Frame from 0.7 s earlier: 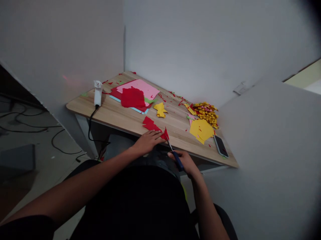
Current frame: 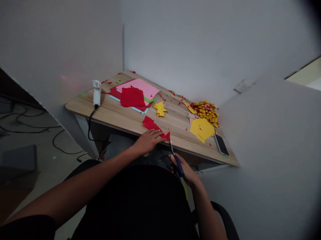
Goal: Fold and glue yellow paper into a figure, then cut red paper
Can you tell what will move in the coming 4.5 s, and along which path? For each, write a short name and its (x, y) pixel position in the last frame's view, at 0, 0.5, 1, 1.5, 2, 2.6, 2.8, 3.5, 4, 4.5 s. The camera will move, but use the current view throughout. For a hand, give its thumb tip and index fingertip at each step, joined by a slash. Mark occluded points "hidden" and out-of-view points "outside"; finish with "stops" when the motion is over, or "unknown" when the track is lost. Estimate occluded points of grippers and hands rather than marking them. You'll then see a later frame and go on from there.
blue-handled scissors: (176, 157) (175, 159) (175, 151) (175, 156) (175, 154) (175, 149) (176, 148) (175, 147) (191, 143) (191, 128)
small red paper offcut: hidden hidden hidden hidden hidden (167, 131) (166, 131) (168, 132) (182, 132) (182, 132)
left hand: (157, 142)/(165, 140) (158, 143)/(164, 141) (160, 143)/(165, 140) (161, 144)/(165, 140) (160, 144)/(165, 140) (159, 143)/(165, 140) (159, 144)/(166, 140) (158, 144)/(165, 140) (163, 142)/(167, 134) (156, 120)/(157, 119)
right hand: (170, 155)/(169, 159) (170, 157)/(170, 163) (171, 156)/(174, 153) (171, 154)/(171, 156) (172, 150)/(171, 154) (172, 145)/(171, 148) (173, 143)/(172, 147) (169, 142)/(171, 146) (189, 140)/(186, 142) (186, 129)/(190, 126)

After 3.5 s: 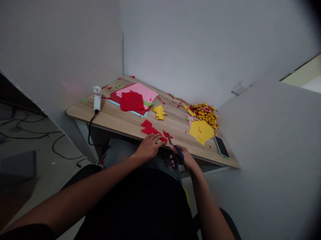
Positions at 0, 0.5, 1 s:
blue-handled scissors: (175, 150) (191, 146) (190, 131)
small red paper offcut: (168, 135) (182, 134) (182, 134)
left hand: (158, 147)/(165, 143) (163, 146)/(167, 137) (155, 124)/(156, 122)
right hand: (169, 145)/(171, 150) (189, 143)/(186, 145) (186, 131)/(189, 128)

